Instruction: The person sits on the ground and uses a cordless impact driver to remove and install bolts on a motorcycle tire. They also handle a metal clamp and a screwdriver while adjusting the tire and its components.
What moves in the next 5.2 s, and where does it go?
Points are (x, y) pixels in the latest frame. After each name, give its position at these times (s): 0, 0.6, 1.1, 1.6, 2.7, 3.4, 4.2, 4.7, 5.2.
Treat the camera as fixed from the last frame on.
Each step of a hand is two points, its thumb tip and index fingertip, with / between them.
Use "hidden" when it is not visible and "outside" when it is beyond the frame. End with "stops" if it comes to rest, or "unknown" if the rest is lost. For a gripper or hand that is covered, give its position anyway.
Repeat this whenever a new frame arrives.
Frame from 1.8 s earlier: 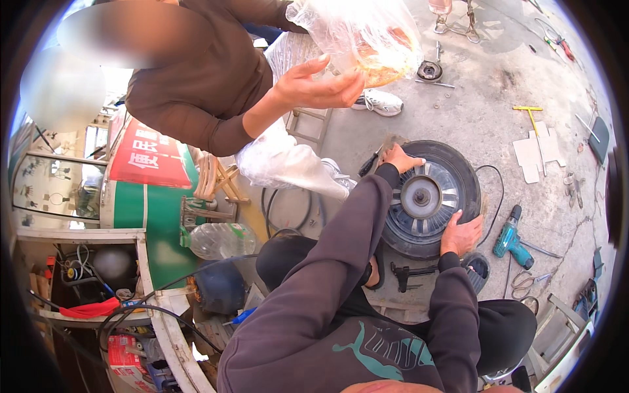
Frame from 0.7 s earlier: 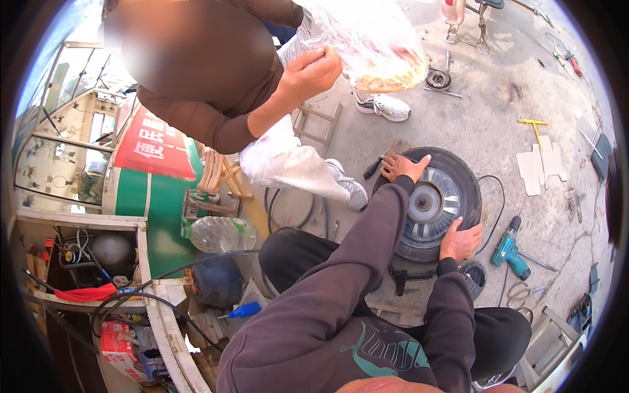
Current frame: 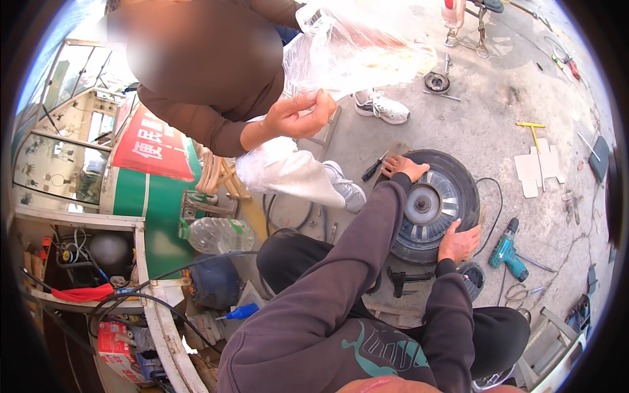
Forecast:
left hand: (426, 166)/(390, 155) (426, 166)/(392, 154) (425, 164)/(392, 154) (416, 157)/(394, 156) (422, 163)/(392, 156) (420, 163)/(392, 156) (426, 161)/(393, 156) (426, 167)/(393, 155) (415, 154)/(395, 157)

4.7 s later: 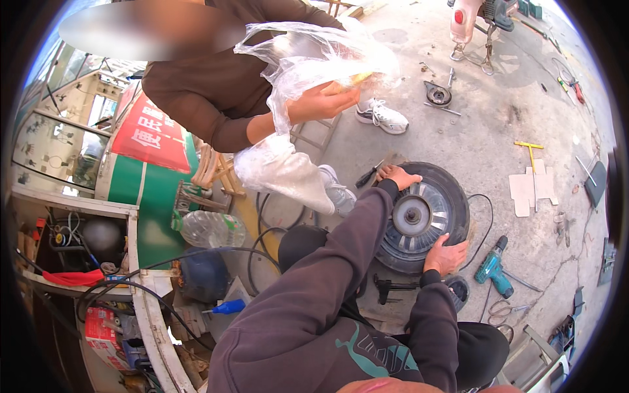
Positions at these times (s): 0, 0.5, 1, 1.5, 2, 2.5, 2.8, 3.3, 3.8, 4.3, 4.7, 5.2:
left hand: (419, 179)/(387, 164) (409, 165)/(389, 166) (390, 143)/(395, 151) (398, 133)/(406, 153) (412, 141)/(411, 158) (417, 164)/(416, 160) (412, 176)/(412, 173) (406, 172)/(408, 169) (436, 189)/(437, 185) (433, 189)/(434, 185) (428, 185)/(435, 185) (433, 191)/(437, 183)

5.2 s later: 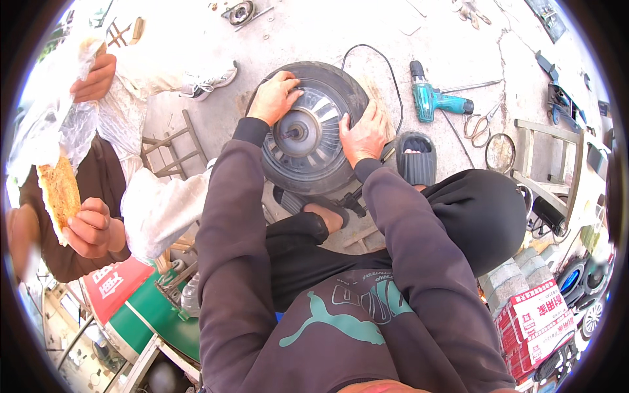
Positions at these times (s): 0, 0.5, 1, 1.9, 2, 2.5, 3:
left hand: (300, 90)/(297, 80) (306, 89)/(288, 91) (309, 85)/(291, 86) (297, 104)/(283, 100) (294, 104)/(282, 98) (286, 112)/(265, 91) (283, 115)/(264, 91)
right hand: (348, 113)/(375, 98) (350, 117)/(377, 102) (305, 74)/(291, 62) (297, 96)/(280, 86) (303, 98)/(281, 86) (309, 98)/(291, 87) (310, 97)/(291, 89)

